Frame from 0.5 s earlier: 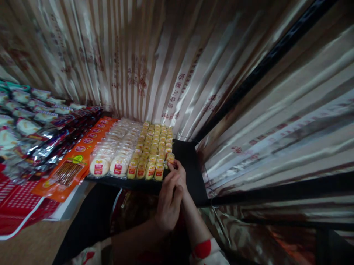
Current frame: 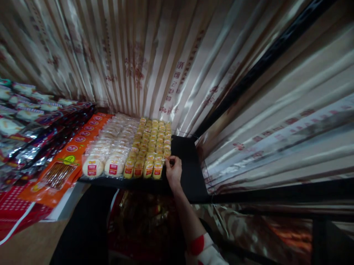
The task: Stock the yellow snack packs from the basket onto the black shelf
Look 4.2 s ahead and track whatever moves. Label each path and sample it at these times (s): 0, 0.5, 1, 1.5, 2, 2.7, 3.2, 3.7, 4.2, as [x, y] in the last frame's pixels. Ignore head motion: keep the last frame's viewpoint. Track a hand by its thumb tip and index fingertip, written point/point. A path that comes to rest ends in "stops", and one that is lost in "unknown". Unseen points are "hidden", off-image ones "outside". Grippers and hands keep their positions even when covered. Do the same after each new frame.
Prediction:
yellow snack pack with red label: hidden hidden hidden hidden hidden [154, 208] [173, 191] [168, 164] [167, 165]
right hand: [168, 159]/[170, 159] [175, 160]/[174, 156] [182, 169]/[180, 162] [155, 218]/[151, 209] unknown

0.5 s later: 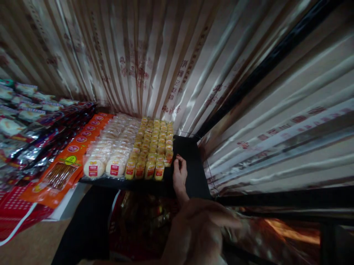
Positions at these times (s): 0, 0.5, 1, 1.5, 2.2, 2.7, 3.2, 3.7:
yellow snack pack with red label: hidden hidden hidden hidden [156, 209] [175, 192] [170, 165] [168, 166]
left hand: [210, 225]/[228, 228] [162, 222]/[166, 229] [144, 224]/[145, 224] unknown
right hand: [177, 160]/[176, 156] [184, 170]/[182, 162] [157, 218]/[152, 210] unknown

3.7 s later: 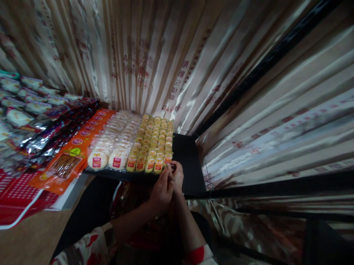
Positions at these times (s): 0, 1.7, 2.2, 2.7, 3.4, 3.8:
yellow snack pack with red label: hidden hidden hidden [158, 197] [165, 184] [162, 187]
right hand: [169, 164]/[170, 163] [150, 225]/[147, 226] [155, 210]/[153, 202] [163, 198]/[166, 188] [169, 186]/[170, 179] [165, 193]/[164, 182]

